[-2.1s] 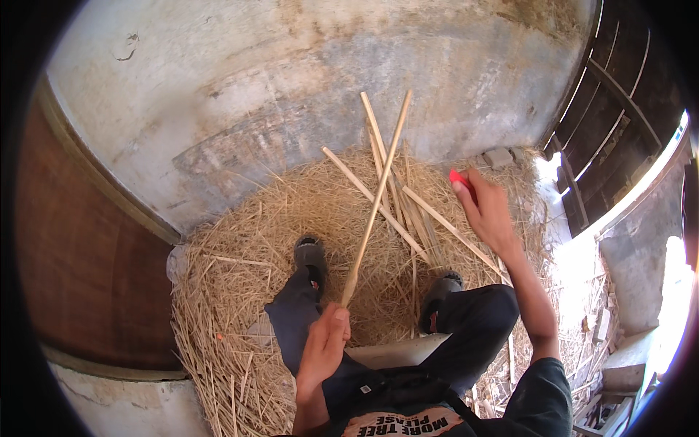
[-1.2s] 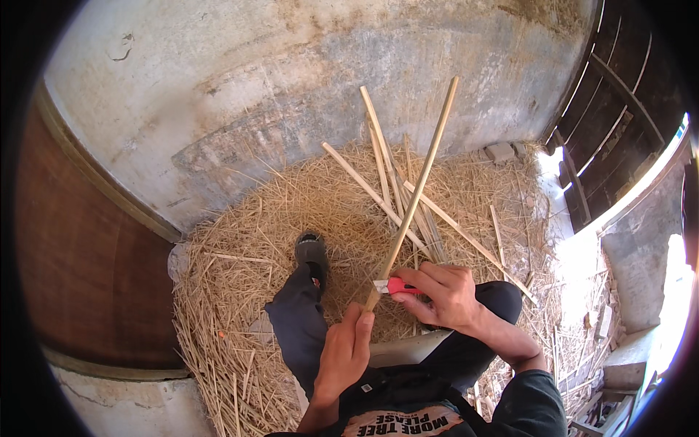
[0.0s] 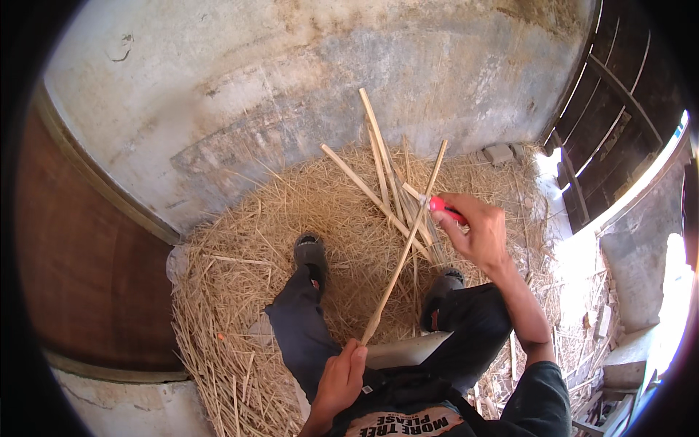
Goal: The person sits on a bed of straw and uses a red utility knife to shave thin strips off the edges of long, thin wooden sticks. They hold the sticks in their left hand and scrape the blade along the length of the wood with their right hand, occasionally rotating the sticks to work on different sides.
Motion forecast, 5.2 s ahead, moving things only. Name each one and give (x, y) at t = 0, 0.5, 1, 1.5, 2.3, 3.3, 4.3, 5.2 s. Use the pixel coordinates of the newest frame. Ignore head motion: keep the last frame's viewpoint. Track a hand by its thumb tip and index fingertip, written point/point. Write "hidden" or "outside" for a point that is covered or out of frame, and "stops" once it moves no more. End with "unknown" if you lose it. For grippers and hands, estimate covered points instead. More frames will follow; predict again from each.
long flat bamboo stick: (404, 255) (385, 278) (393, 231) (404, 229) (402, 230) (388, 237) (400, 237) (393, 238)
red utility knife: (443, 208) (489, 156) (405, 296) (393, 302) (402, 287) (448, 240) (401, 292) (398, 288)
left hand: (360, 346)/(359, 357) (342, 357)/(347, 370) (350, 321)/(357, 344) (364, 323)/(359, 331) (365, 326)/(358, 332) (347, 330)/(353, 347) (370, 318)/(357, 324) (362, 328)/(352, 334)
right hand: (435, 213)/(438, 198) (488, 154)/(493, 153) (398, 304)/(403, 284) (387, 312)/(392, 291) (402, 283)/(407, 267) (438, 246)/(440, 233) (395, 299)/(400, 282) (397, 284)/(404, 267)

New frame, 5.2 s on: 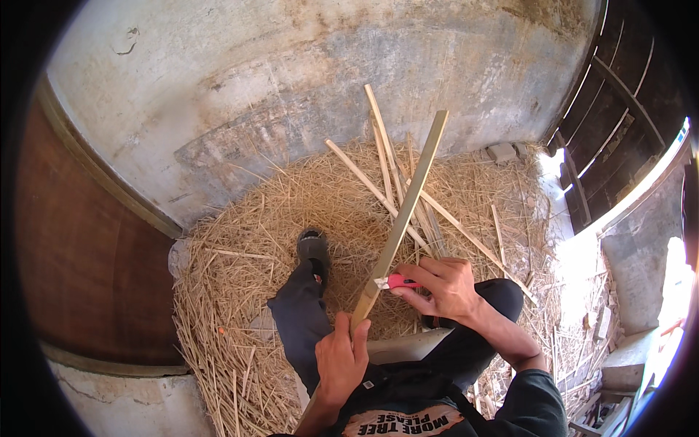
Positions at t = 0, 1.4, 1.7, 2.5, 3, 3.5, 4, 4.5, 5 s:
long flat bamboo stick: (398, 233) (409, 234) (408, 238) (403, 266) (391, 282) (356, 251) (398, 235) (400, 235) (395, 213)
red utility knife: (403, 282) (414, 284) (413, 286) (444, 225) (465, 156) (473, 172) (448, 202) (443, 201) (405, 264)
left hand: (366, 322)/(355, 328) (375, 320)/(363, 327) (373, 324)/(363, 332) (370, 345)/(360, 349) (357, 358)/(348, 365) (329, 326)/(351, 341) (356, 309)/(381, 327) (375, 300)/(384, 295) (367, 293)/(375, 291)
right hand: (402, 278)/(409, 261) (403, 295)/(410, 276) (404, 296)/(411, 277) (427, 244)/(433, 231) (464, 157)/(468, 156) (469, 177)/(473, 173) (422, 202)/(412, 197) (423, 210)/(420, 204) (398, 275)/(403, 255)

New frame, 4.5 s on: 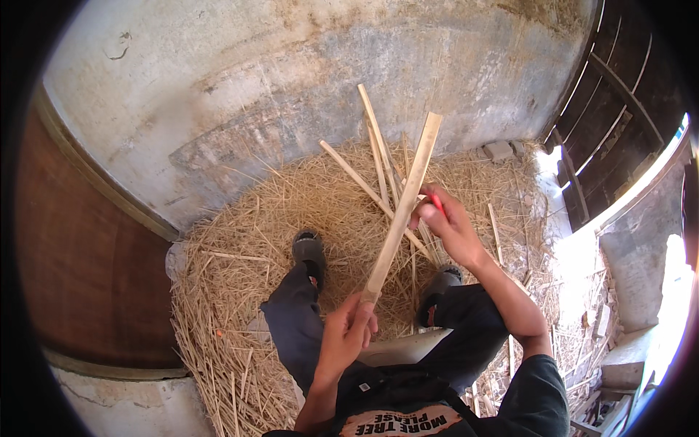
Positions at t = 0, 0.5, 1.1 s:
long flat bamboo stick: (393, 238) (388, 216) (408, 256)
red utility knife: (437, 203) (398, 268) (463, 177)
left hand: (369, 303)/(378, 298) (360, 297)/(369, 294) (372, 326)/(380, 327)
right hand: (416, 213)/(414, 206) (392, 279)/(396, 259) (455, 187)/(457, 179)

